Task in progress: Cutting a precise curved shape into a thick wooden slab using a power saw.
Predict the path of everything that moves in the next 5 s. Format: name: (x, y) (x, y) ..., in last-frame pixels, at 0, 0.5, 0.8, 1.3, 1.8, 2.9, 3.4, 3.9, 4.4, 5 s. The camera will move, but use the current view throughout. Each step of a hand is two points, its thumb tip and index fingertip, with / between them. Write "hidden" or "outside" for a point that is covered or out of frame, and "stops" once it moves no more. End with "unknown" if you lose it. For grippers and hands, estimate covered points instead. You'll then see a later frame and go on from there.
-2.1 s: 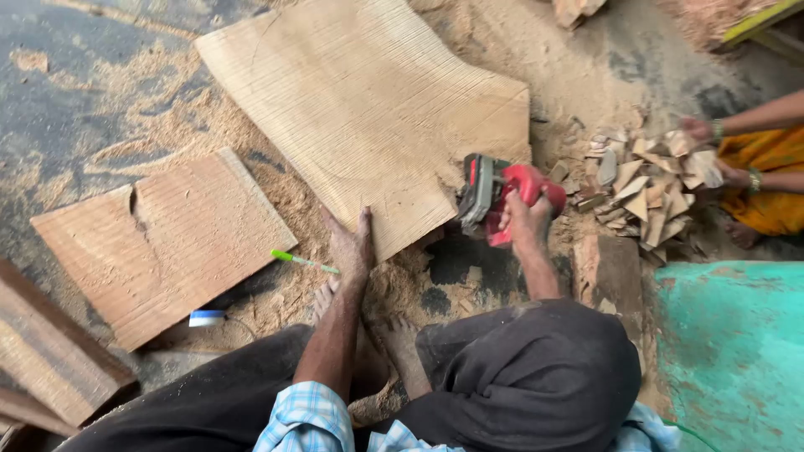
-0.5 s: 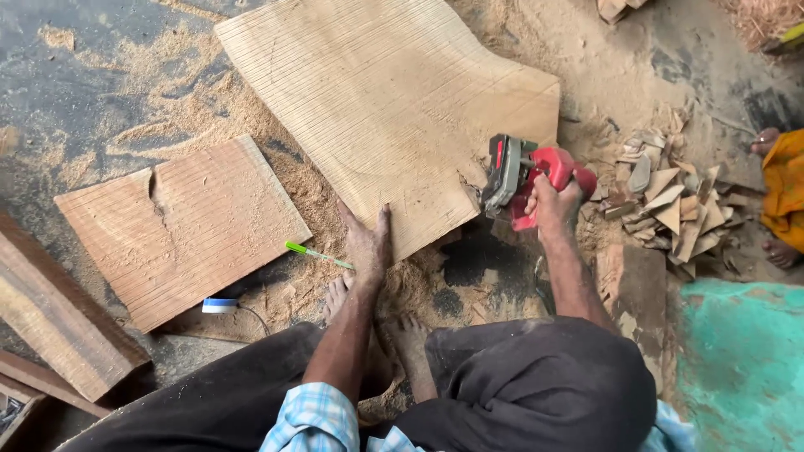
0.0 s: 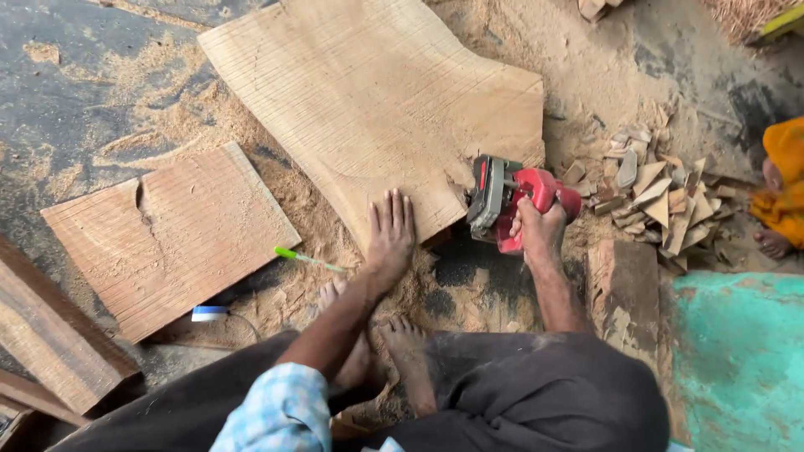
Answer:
red circular saw: (521, 201) (521, 173) (521, 202) (521, 153) (547, 185) (528, 159) (514, 157) (502, 156) (515, 165) (539, 169)
left hand: (390, 234)/(409, 197) (415, 236)/(418, 205) (416, 237)/(418, 204) (416, 237)/(419, 205) (411, 237)/(423, 202) (423, 228)/(428, 195) (428, 227)/(434, 195) (433, 237)/(433, 202) (431, 242)/(432, 200) (426, 234)/(432, 201)
right hand: (523, 200)/(524, 202) (528, 166)/(530, 167) (527, 197)/(530, 195) (539, 145)/(540, 143) (564, 175)/(566, 171) (529, 155)/(535, 153) unknown

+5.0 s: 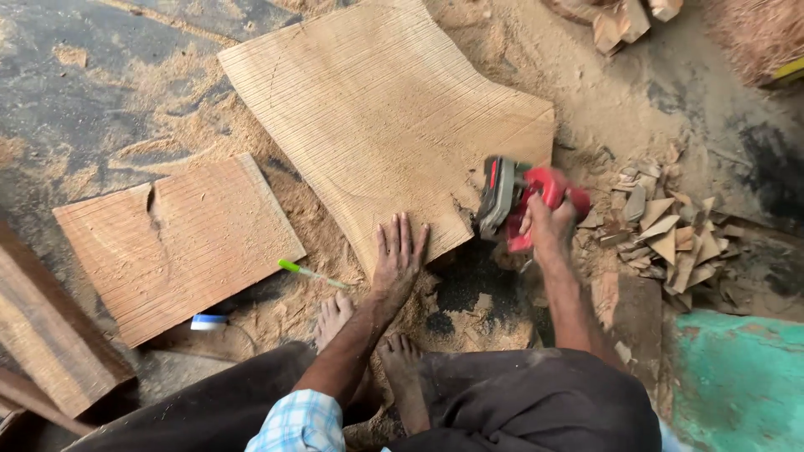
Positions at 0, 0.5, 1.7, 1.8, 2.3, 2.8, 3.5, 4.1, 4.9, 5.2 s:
red circular saw: (528, 201) (530, 184) (532, 185) (542, 183) (548, 187) (546, 215) (547, 178) (549, 186) (550, 192) (549, 164)
left hand: (419, 258)/(425, 226) (412, 263)/(423, 228) (452, 300)/(453, 237) (455, 296)/(459, 246) (425, 269)/(440, 237) (433, 269)/(440, 234) (432, 265)/(436, 233) stops
right hand: (533, 194)/(540, 190) (537, 181)/(540, 175) (551, 172)/(533, 170) (545, 159)/(526, 157) (555, 186)/(555, 184) (550, 210)/(554, 203) (547, 176)/(552, 172) (553, 182)/(554, 185) (551, 191)/(558, 186) (554, 162)/(556, 158)

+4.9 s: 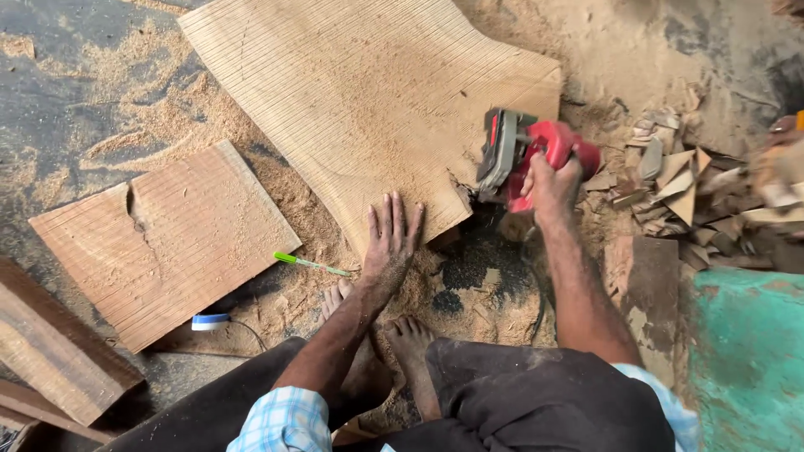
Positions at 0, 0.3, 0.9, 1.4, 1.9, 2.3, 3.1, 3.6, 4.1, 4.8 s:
red circular saw: (534, 156) (533, 121) (532, 154) (529, 129) (535, 137) (516, 123) (543, 99) (533, 130) (537, 80) (540, 95)
left hand: (410, 239)/(418, 204) (411, 237)/(416, 204) (411, 238)/(418, 201) (411, 234)/(416, 203) (411, 237)/(420, 202) (394, 229)/(408, 200) (404, 226)/(417, 198) stops
right hand: (535, 155)/(543, 148) (538, 120)/(541, 113) (534, 152)/(541, 144) (534, 129)/(539, 121) (536, 135)/(540, 134) (522, 121)/(525, 112) (546, 95)/(554, 92) (540, 132)/(545, 122) (546, 77)/(551, 81) (550, 92)/(553, 89)

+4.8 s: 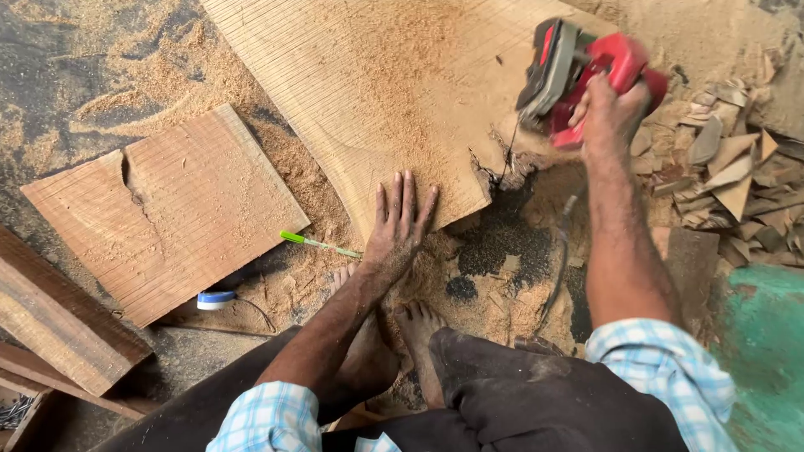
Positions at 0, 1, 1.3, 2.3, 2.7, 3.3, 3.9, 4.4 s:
red circular saw: (587, 80) (584, 63) (580, 50) (588, 42) (585, 37) (651, 39) (708, 291) (791, 399)
left hand: (420, 225)/(433, 188) (419, 223)/(433, 181) (420, 230)/(431, 183) (424, 221)/(436, 180) (421, 226)/(430, 183) (396, 222)/(422, 200) (400, 236)/(411, 196) (502, 321)/(506, 284)
right hand: (599, 79)/(602, 74) (596, 62)/(600, 62) (589, 56)/(595, 51) (597, 37)/(602, 32) (594, 20)/(602, 21) (701, 15)/(693, 32) (741, 310)/(737, 310) outside

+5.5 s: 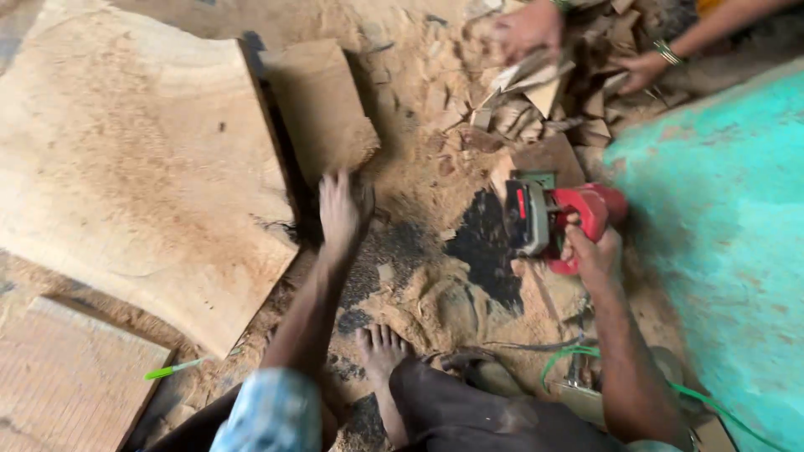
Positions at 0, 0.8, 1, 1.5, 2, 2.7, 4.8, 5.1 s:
red circular saw: (562, 221) (556, 240) (561, 240) (540, 215) (541, 238) stops
large pale wooden slab: (138, 169) (138, 169) (138, 169) (138, 169) (115, 218) outside hidden outside
wooden offcut with bark edge: (322, 110) (416, 59) (428, 67) stops
left hand: (371, 186)/(343, 163) (415, 57)/(372, 32) (386, 55)/(355, 9) (168, 290)/(125, 228) (178, 343)/(201, 319) outside unknown
right hand: (570, 227)/(571, 219) (573, 257)/(572, 246) (573, 254)/(576, 246) (547, 217)/(552, 213) (418, 186)/(421, 141) (125, 289)/(85, 240) (286, 222)/(287, 195) (288, 246)/(288, 236)

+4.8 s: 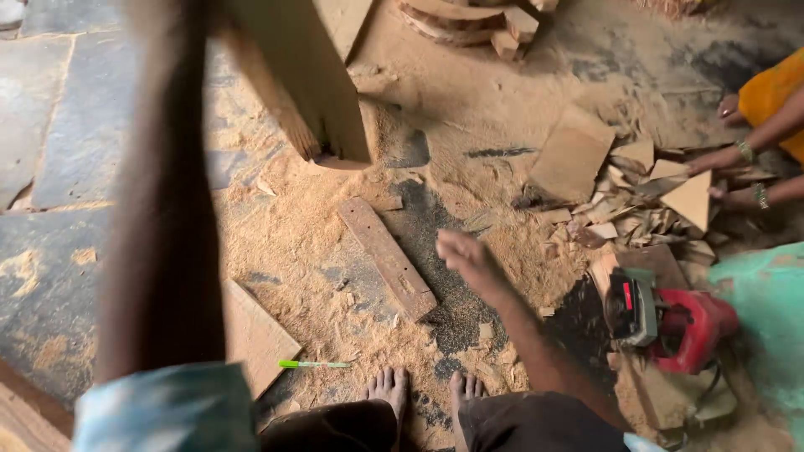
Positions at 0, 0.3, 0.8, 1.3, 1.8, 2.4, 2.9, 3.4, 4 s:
large pale wooden slab: hidden (287, 174) (313, 224) (338, 209) (329, 207) (329, 196) (342, 248) (351, 241) (349, 234)
right hand: (440, 246)/(439, 230) (428, 269)/(423, 266) (475, 280)/(472, 271) (438, 198)/(450, 184) (415, 164)/(438, 156) (417, 202)/(442, 211) (441, 278)/(452, 286) (448, 293)/(457, 300) (554, 344)/(552, 343)

